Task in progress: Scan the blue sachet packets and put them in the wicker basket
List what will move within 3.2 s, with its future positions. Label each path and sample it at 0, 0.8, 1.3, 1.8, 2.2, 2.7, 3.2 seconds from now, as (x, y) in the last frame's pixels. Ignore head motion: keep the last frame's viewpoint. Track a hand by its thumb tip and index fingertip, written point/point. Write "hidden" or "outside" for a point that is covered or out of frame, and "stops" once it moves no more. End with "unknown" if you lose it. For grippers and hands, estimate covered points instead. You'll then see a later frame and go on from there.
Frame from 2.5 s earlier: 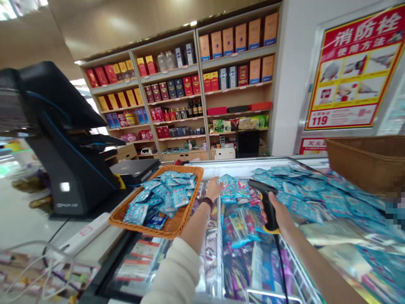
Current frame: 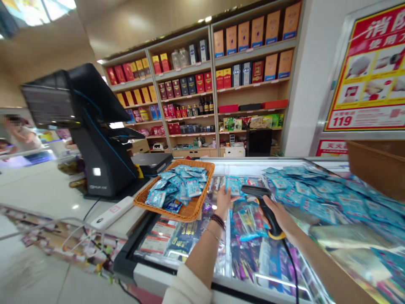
black and yellow barcode scanner: (265, 207) (270, 204) (317, 196) (340, 204) (324, 204) (272, 197) (276, 205)
blue sachet packet: hidden hidden hidden hidden (273, 195) (245, 191) (241, 185)
right hand: (259, 195)/(258, 204) (266, 193)/(268, 204) (315, 183)/(308, 194) (343, 190)/(328, 201) (322, 191)/(317, 205) (271, 186)/(268, 200) (273, 192)/(271, 209)

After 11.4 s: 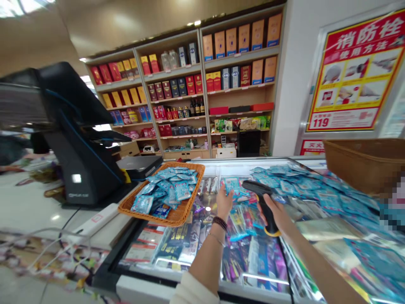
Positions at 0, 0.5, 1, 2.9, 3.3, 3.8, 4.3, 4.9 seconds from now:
black and yellow barcode scanner: (264, 203) (267, 202) (286, 196) (262, 208) (261, 208) (261, 203) (250, 201) (301, 194)
blue sachet packet: hidden hidden hidden (231, 184) (231, 185) (222, 182) (177, 173) hidden
right hand: (261, 193)/(258, 204) (265, 193)/(267, 206) (283, 185)/(285, 197) (257, 198)/(258, 210) (257, 199)/(257, 210) (256, 193)/(259, 206) (245, 193)/(252, 205) (298, 183)/(296, 193)

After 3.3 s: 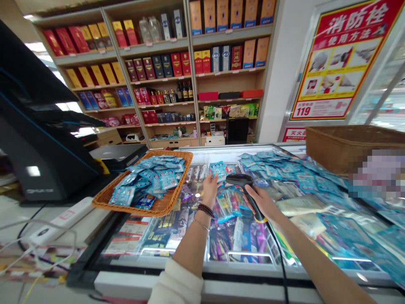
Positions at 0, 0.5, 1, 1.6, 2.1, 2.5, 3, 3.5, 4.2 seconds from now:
black and yellow barcode scanner: (247, 193) (247, 188) (237, 187) (284, 178) (288, 178) (283, 179) (262, 184) (246, 187) (241, 192)
blue sachet packet: (218, 171) (210, 169) (162, 162) hidden hidden hidden hidden hidden hidden
blue sachet packet: hidden hidden hidden hidden hidden (251, 176) (229, 174) (216, 173) (211, 173)
left hand: (221, 170)/(219, 177) (211, 165)/(209, 170) (164, 155)/(157, 156) (225, 172)/(223, 167) (259, 168)/(256, 159) (255, 179)/(255, 177) (233, 177)/(226, 175) (219, 174)/(216, 177) (214, 174)/(212, 176)
right hand: (243, 184)/(243, 194) (243, 178)/(245, 190) (232, 179)/(239, 190) (282, 167)/(279, 177) (290, 167)/(281, 178) (282, 167)/(276, 177) (261, 173)/(258, 184) (243, 176)/(242, 187) (238, 185)/(237, 195)

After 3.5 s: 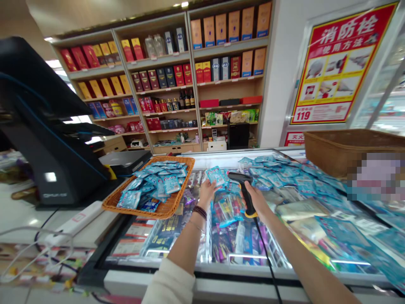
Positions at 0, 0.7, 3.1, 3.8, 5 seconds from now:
black and yellow barcode scanner: (245, 191) (240, 196) (259, 188) (254, 189) (250, 194)
blue sachet packet: hidden hidden (229, 176) (220, 173) (219, 173)
left hand: (220, 179)/(217, 181) (215, 179)/(213, 181) (236, 181)/(230, 177) (221, 175)/(220, 178) (219, 170)/(217, 178)
right hand: (242, 180)/(241, 191) (237, 189)/(237, 198) (257, 175)/(254, 185) (251, 178)/(250, 188) (245, 185)/(246, 192)

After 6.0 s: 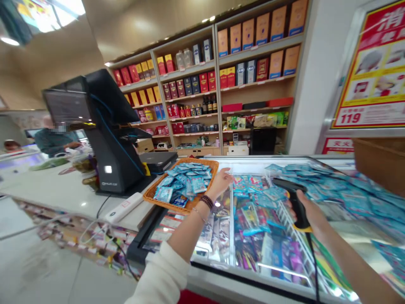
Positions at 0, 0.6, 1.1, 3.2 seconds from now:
blue sachet packet: (275, 193) (268, 188) (256, 174) hidden
left hand: (235, 177)/(232, 170) (268, 188)/(264, 192) (255, 176)/(252, 178) (235, 178)/(232, 173)

